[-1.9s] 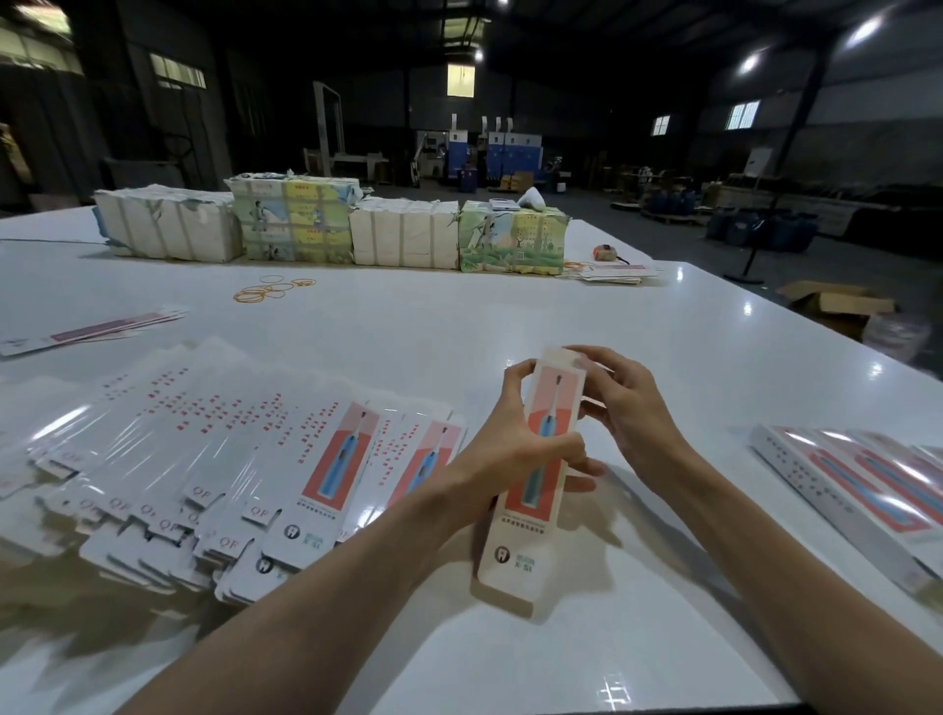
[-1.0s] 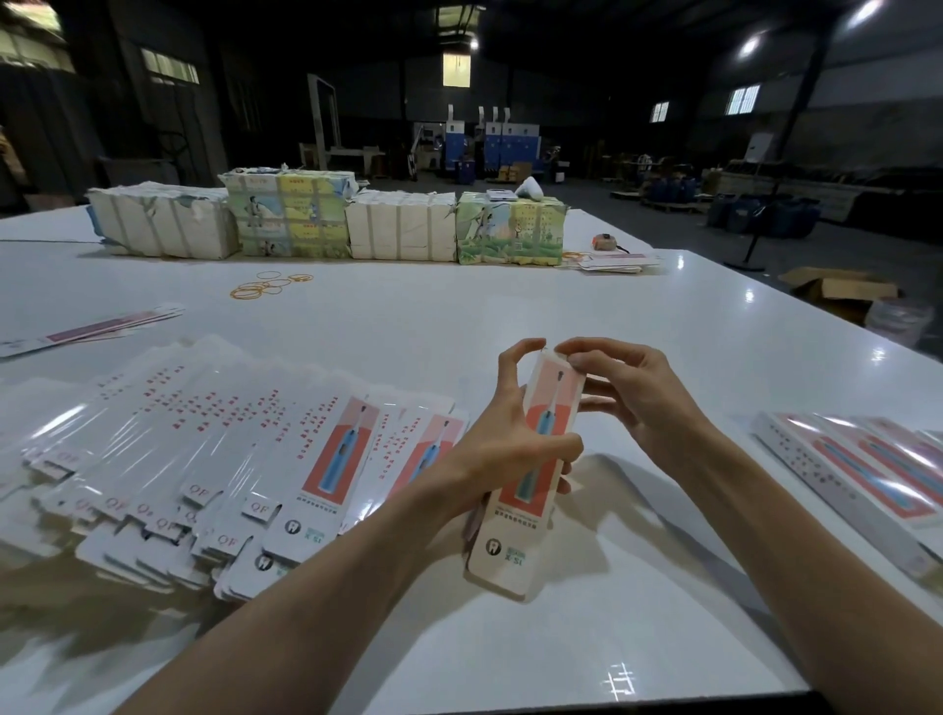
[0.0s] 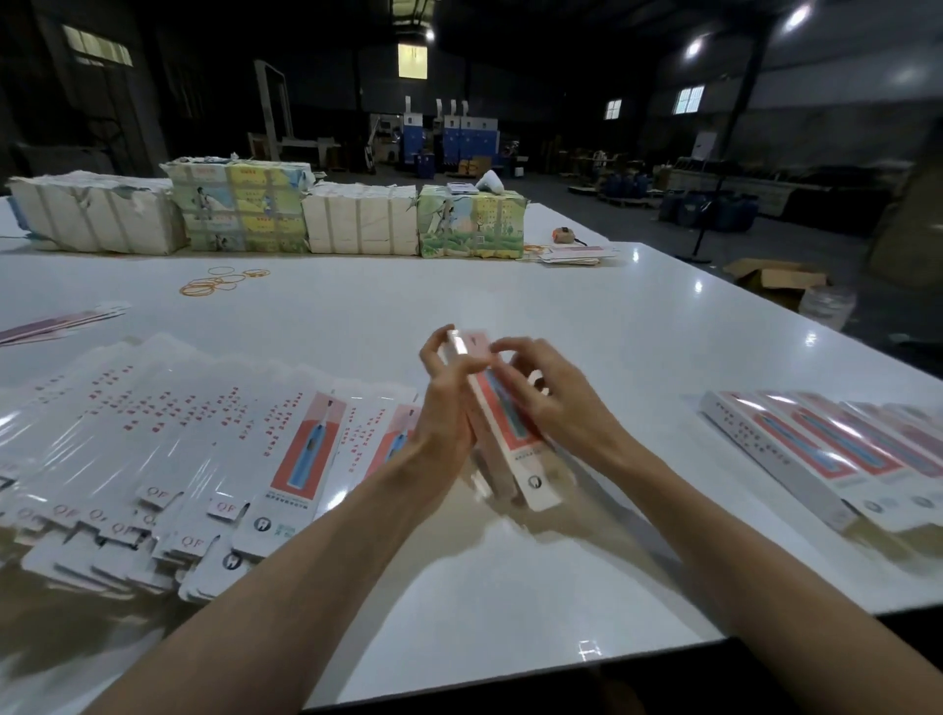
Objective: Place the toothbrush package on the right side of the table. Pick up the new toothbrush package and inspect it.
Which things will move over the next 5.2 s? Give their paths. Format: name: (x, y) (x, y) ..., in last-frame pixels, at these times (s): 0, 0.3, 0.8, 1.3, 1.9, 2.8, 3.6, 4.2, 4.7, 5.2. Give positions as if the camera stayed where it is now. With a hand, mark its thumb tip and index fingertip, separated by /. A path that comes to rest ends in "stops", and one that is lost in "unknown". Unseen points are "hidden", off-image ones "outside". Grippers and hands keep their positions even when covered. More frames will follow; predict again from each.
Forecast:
white and pink toothbrush package: (501, 417) (530, 378) (748, 436) (777, 447) stops
white and pink toothbrush package: (298, 458) (298, 458) (298, 458) (298, 458) (276, 470) (487, 419) (487, 427) (488, 414) stops
left hand: (492, 356)/(461, 328) (504, 342)/(475, 319) (523, 395)/(511, 365) (496, 387)/(509, 382) (338, 453)/(277, 397) (468, 329)/(518, 368) (484, 343)/(533, 393) (497, 340)/(521, 401) (454, 331)/(485, 355) (532, 393)/(471, 304)
right hand: (494, 368)/(492, 345) (518, 412)/(530, 356) (735, 449)/(735, 404) (575, 356)/(573, 343) (519, 382)/(506, 385) (524, 322)/(525, 294) (516, 327)/(509, 342) (527, 318)/(505, 332) (503, 333)/(505, 300) (504, 332)/(507, 297)

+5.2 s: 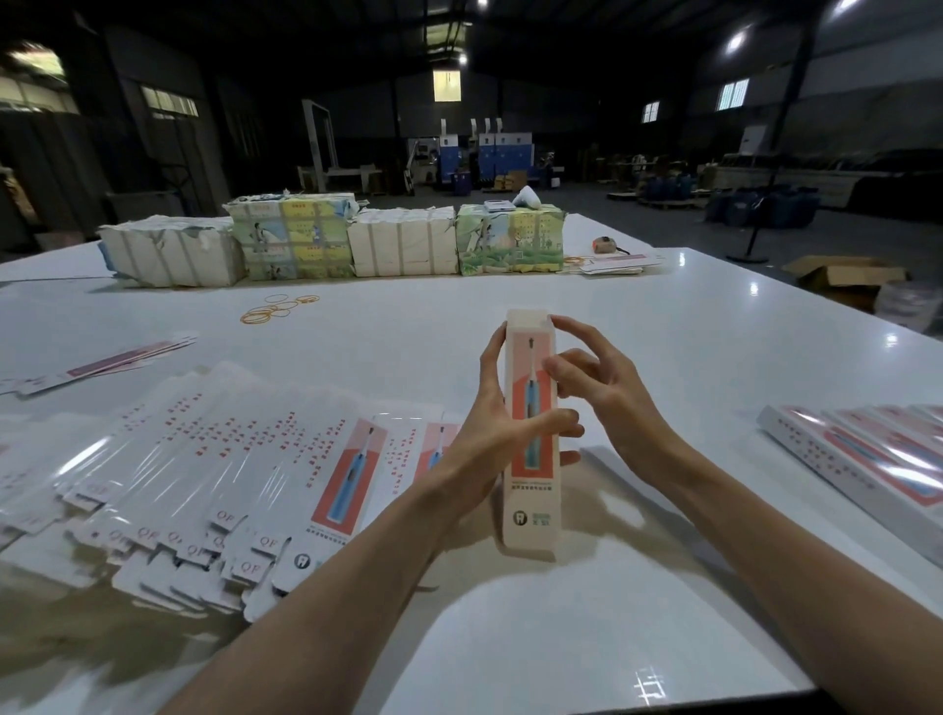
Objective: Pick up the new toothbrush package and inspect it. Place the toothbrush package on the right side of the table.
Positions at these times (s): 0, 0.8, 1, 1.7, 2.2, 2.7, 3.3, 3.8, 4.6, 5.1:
white and pink toothbrush package: (532, 431) (532, 460) (530, 463) (536, 463) (531, 464) (534, 466) (524, 461) (530, 466) (654, 405) (808, 458)
left hand: (579, 413)/(514, 324) (588, 437)/(541, 350) (587, 438)/(547, 353) (588, 446)/(542, 345) (584, 448)/(544, 348) (590, 456)/(557, 343) (571, 441)/(531, 347) (578, 440)/(534, 356) (549, 377)/(558, 375) (551, 425)/(581, 417)
right hand: (548, 352)/(549, 315) (573, 346)/(559, 339) (574, 352)/(562, 343) (574, 353)/(562, 350) (577, 355)/(558, 358) (574, 348)/(564, 356) (556, 355)/(541, 349) (555, 365)/(544, 360) (634, 439)/(654, 387) (810, 482)/(813, 442)

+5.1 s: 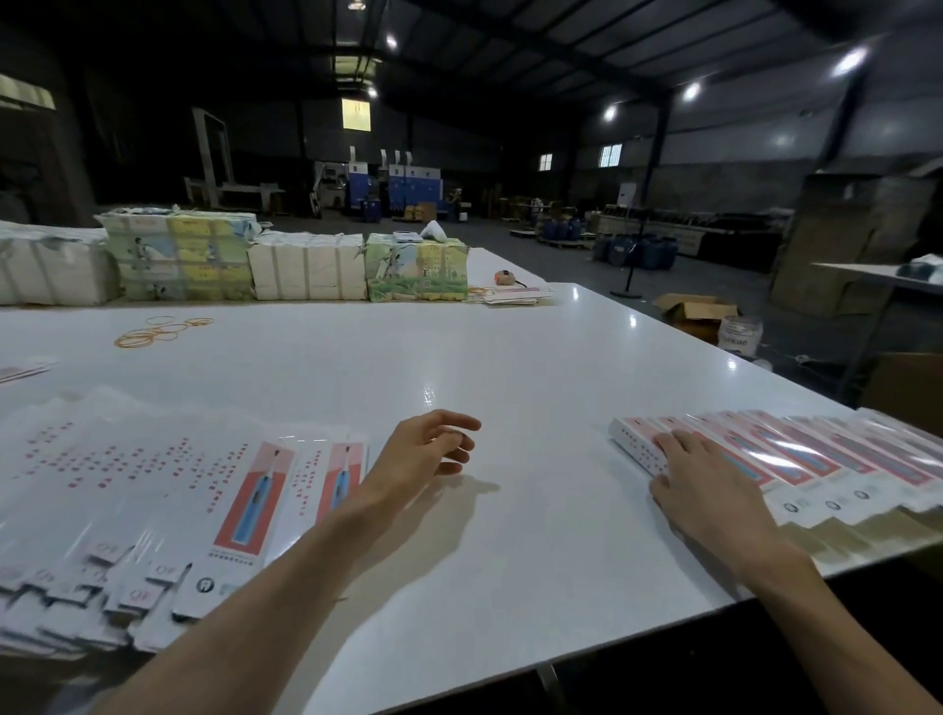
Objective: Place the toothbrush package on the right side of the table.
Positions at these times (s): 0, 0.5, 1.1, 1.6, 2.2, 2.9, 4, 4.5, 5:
white and pink toothbrush package: (656, 454) (674, 467) stops
white and pink toothbrush package: (240, 513) (240, 513) (240, 513) (212, 497) (257, 426) (426, 450) (419, 448) (422, 445) (414, 452)
left hand: (453, 438)/(479, 430) (426, 423)/(440, 424) (361, 498)/(288, 469) (257, 470)/(195, 419) (287, 411)/(266, 397) (400, 381)/(439, 410) (429, 377)/(448, 429) (401, 374)/(388, 353) (453, 419)/(405, 349)
right hand: (656, 473)/(658, 441) (458, 403)/(456, 405) (457, 415)/(443, 416) (455, 417)/(440, 420) (451, 418)/(435, 421) (437, 383)/(433, 363) (452, 362)/(440, 364) (437, 368)/(442, 339) (418, 391)/(427, 354)

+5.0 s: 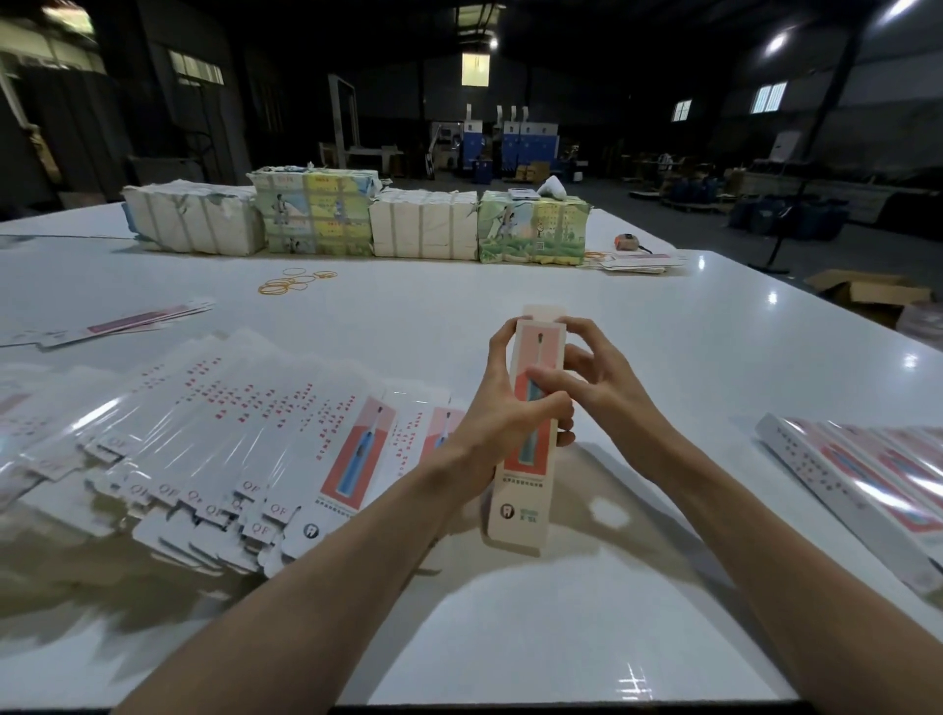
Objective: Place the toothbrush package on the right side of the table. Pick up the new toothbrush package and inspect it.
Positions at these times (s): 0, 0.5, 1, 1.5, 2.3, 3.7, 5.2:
white and pink toothbrush package: (529, 429) (537, 452) (535, 454) (534, 453) (532, 447) (844, 490) (844, 490)
white and pink toothbrush package: (345, 467) (345, 467) (345, 467) (345, 467) (345, 467) (345, 467) (419, 450)
left hand: (570, 396)/(523, 313) (595, 424)/(558, 343) (591, 427)/(559, 345) (586, 432)/(554, 334) (571, 399)/(526, 341) (560, 418)/(586, 419) (448, 404)/(412, 404)
right hand: (535, 361)/(547, 320) (586, 336)/(572, 329) (584, 334)/(567, 336) (588, 343)/(569, 336) (561, 352)/(557, 335) (718, 398)/(729, 370) (582, 388)/(565, 389)

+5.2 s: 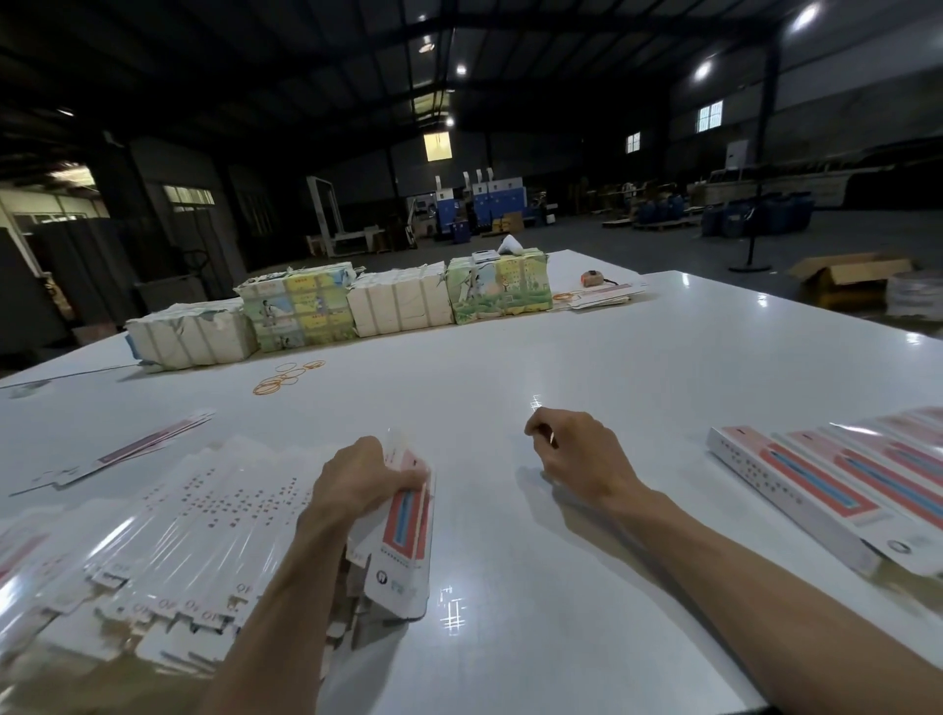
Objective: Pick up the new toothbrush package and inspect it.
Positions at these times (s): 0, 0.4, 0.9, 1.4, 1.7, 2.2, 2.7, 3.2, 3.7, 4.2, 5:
white and pink toothbrush package: (395, 523) (472, 485) (509, 510) (501, 504) (478, 498) (485, 485) (485, 480) (505, 498) (503, 506) (506, 507) (499, 508)
left hand: (425, 472)/(393, 478) (443, 396)/(491, 420) (473, 416)/(507, 457) (487, 402)/(542, 447) (475, 398)/(512, 446) (446, 402)/(456, 395) (529, 444)/(464, 375) (556, 467)/(496, 388) (553, 468)/(505, 397) (557, 479)/(500, 383) (544, 470)/(497, 398)
right hand: (546, 434)/(531, 437) (538, 401)/(526, 389) (504, 424)/(502, 417) (520, 402)/(513, 420) (502, 406)/(499, 391) (492, 406)/(503, 376) (486, 419)/(494, 370) (536, 382)/(526, 375) (541, 388)/(523, 387) (531, 391)/(526, 395) (518, 409)/(506, 404)

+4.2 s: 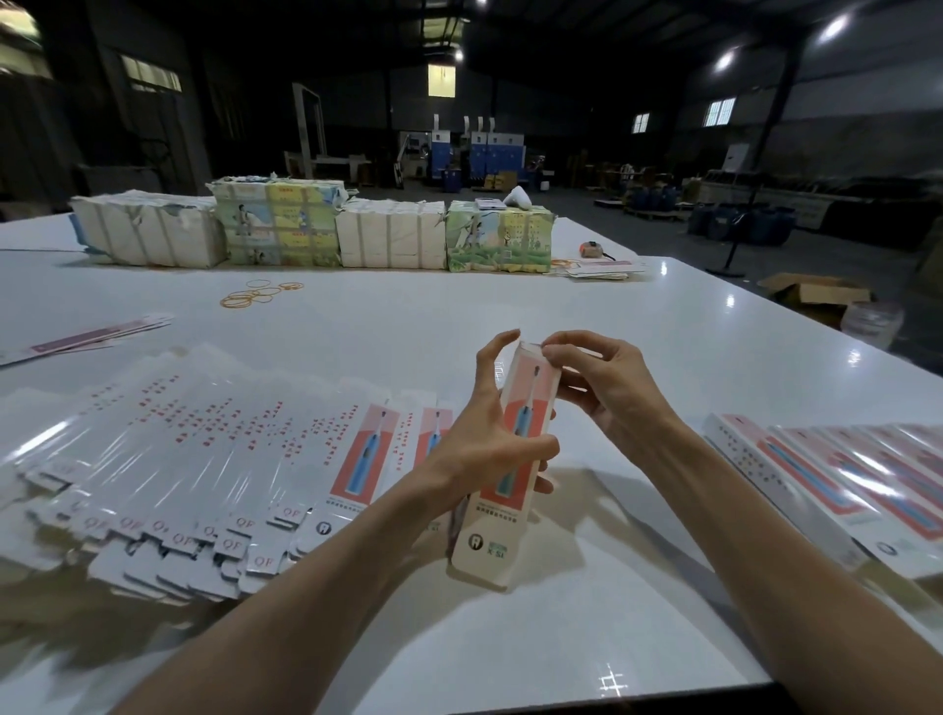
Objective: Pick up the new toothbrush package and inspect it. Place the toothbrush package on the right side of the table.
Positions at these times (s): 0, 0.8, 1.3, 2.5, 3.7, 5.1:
white and pink toothbrush package: (508, 461) (499, 461) (489, 408) (785, 482) (770, 479) (770, 479)
white and pink toothbrush package: (352, 467) (352, 467) (352, 467) hidden (344, 460) (497, 449)
left hand: (562, 440)/(519, 332) (549, 429)/(510, 348) (473, 360)/(456, 342) (461, 420)/(432, 403) (376, 442)/(330, 404) (489, 367)/(529, 408)
right hand: (548, 346)/(542, 349) (532, 363)/(521, 355) (475, 402)/(489, 386) (687, 424)/(694, 393) (527, 394)/(518, 390) (522, 358)/(515, 354)

